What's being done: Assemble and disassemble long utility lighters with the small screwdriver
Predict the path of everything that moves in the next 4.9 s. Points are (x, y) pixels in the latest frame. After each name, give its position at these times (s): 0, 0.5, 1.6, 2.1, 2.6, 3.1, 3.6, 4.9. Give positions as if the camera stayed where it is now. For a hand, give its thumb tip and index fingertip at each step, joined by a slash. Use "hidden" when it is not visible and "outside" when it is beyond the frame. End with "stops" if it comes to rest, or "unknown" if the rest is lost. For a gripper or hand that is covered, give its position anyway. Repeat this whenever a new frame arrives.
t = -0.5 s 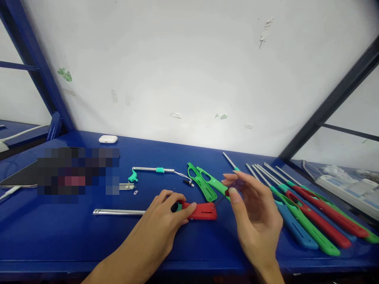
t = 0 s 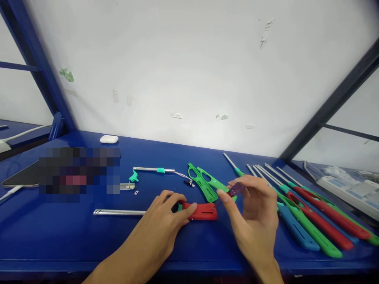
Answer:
right hand: (223, 194)/(238, 184) (229, 191)/(246, 185) (226, 192)/(244, 180) (230, 189)/(240, 170) (222, 192)/(238, 174) (228, 190)/(242, 172) (228, 190)/(240, 169) (162, 185)/(172, 194)

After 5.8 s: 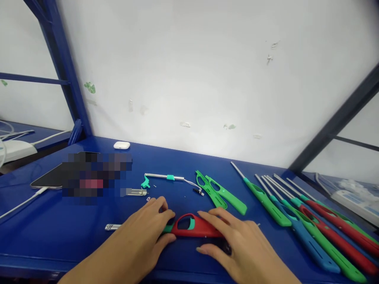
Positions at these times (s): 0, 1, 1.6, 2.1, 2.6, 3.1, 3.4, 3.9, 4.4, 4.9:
red utility lighter body: (197, 227) (207, 229) (210, 242) (211, 230) (213, 228) (213, 223) (209, 221) (210, 223) (209, 225) (206, 220)
small purple-handled screwdriver: (228, 248) (239, 256) (239, 253) (240, 251) (239, 250) (241, 252) (240, 255) (244, 261) (245, 259) (249, 240)
left hand: (167, 231)/(178, 216) (173, 222)/(177, 230) (161, 221)/(179, 227) (178, 233)/(187, 231) (180, 232)/(188, 231) (178, 227)/(189, 230) (184, 228)/(186, 230) (183, 229)/(188, 228) (185, 228)/(187, 234) (181, 227)/(186, 229)
right hand: (200, 242)/(200, 212) (219, 238)/(212, 219) (218, 247)/(217, 235) (217, 235)/(217, 221) (220, 233)/(219, 225) (225, 231)/(217, 226) (229, 232)/(213, 225) (227, 238)/(211, 233) (226, 235)/(211, 230) (231, 220)/(222, 217)

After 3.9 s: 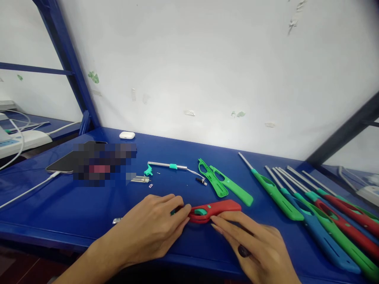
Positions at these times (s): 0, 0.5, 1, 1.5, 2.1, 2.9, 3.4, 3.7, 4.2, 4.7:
red utility lighter body: (210, 211) (209, 213) (207, 208) (207, 208) (205, 218) (206, 219) (208, 221) (210, 222) stops
small purple-handled screwdriver: (244, 251) (245, 248) (251, 230) (249, 231) (246, 233) (246, 230) (247, 229) (251, 231) (249, 230) (241, 232)
metal lighter barrel with wires: hidden hidden hidden hidden (175, 206) (113, 216) (111, 220) (113, 221) (138, 216) (138, 216)
left hand: (182, 216)/(188, 215) (184, 215)/(187, 221) (181, 214)/(186, 216) (171, 207)/(185, 208) (168, 195)/(181, 189) (178, 208)/(185, 210) (179, 209)/(183, 212) (179, 208)/(184, 210) (203, 206)/(206, 211) (186, 205)/(205, 213)
right hand: (227, 227)/(210, 221) (226, 224)/(210, 219) (233, 210)/(224, 206) (231, 207)/(229, 208) (223, 214)/(226, 218) (222, 215)/(218, 211) (221, 215)/(220, 217) (228, 212)/(221, 213) (227, 210)/(218, 211) (223, 215)/(213, 207)

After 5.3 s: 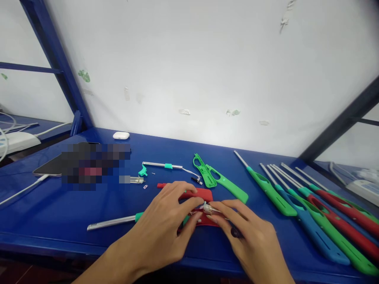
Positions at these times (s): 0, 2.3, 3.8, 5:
red utility lighter body: (204, 220) (193, 218) (191, 214) (194, 212)
clear lighter fuel tank: (210, 208) (163, 174) stops
metal lighter barrel with wires: (128, 219) (163, 209) (154, 168) (161, 167)
teal lighter trigger: (190, 216) (190, 216) (171, 174) (148, 180)
left hand: (196, 209)/(206, 205) (158, 207)/(163, 215) (153, 171)/(153, 177) (156, 167)/(159, 170)
right hand: (216, 215)/(209, 206) (215, 227)/(204, 211) (217, 228)/(204, 216) (217, 225)/(207, 214)

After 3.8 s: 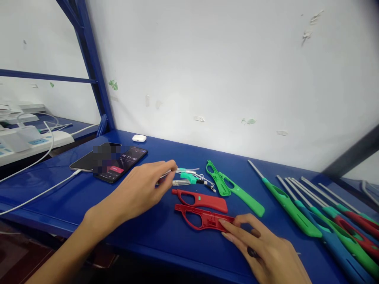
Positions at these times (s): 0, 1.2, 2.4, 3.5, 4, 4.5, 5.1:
red utility lighter body: (206, 220) (208, 218) (204, 210) (203, 187) (198, 197) stops
small purple-handled screwdriver: (253, 252) (255, 249) (259, 242) hidden (280, 264) (294, 253) (282, 230)
red lighter cover half: (202, 201) (202, 201) (202, 201) (200, 181) (201, 187) stops
metal lighter barrel with wires: (174, 171) (178, 170) (180, 164) stops
teal lighter trigger: (190, 178) (165, 182) stops
green utility lighter: (290, 207) (290, 207) (290, 207) hidden (225, 242) (213, 238) (212, 237)
left hand: (172, 174)/(172, 179) (175, 170)/(176, 173) (172, 202)/(179, 201) (183, 207)/(194, 188) (180, 213)/(195, 208) (203, 237)/(213, 231) (204, 237)/(214, 229)
right hand: (235, 237)/(219, 224) (234, 234)/(222, 222) (248, 223)/(230, 208) unknown

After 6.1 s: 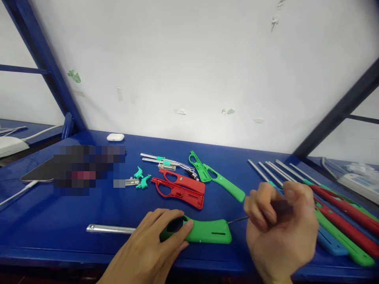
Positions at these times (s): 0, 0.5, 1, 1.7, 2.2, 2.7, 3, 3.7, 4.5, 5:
small purple-handled screwdriver: (269, 211) (244, 209) (242, 206) (243, 206) (250, 207) (249, 208) (249, 211) (252, 210) (253, 208) (255, 205)
green utility lighter: (194, 231) (194, 231) (193, 231) (194, 233) (194, 240) (196, 238) stops
left hand: (181, 235)/(193, 225) (180, 237)/(193, 224) (180, 239)/(192, 225) (181, 240)/(192, 226) (178, 246)/(194, 229) (179, 244)/(193, 225) (180, 245)/(193, 226) (179, 243)/(192, 225) stops
right hand: (293, 183)/(283, 204) (260, 187)/(250, 197) (247, 194)/(247, 194) (239, 201)/(245, 197) (235, 200)/(252, 191) (253, 203)/(257, 193) (238, 207)/(249, 197) (249, 204)/(259, 190) (238, 202)/(259, 193) (245, 200)/(258, 191)

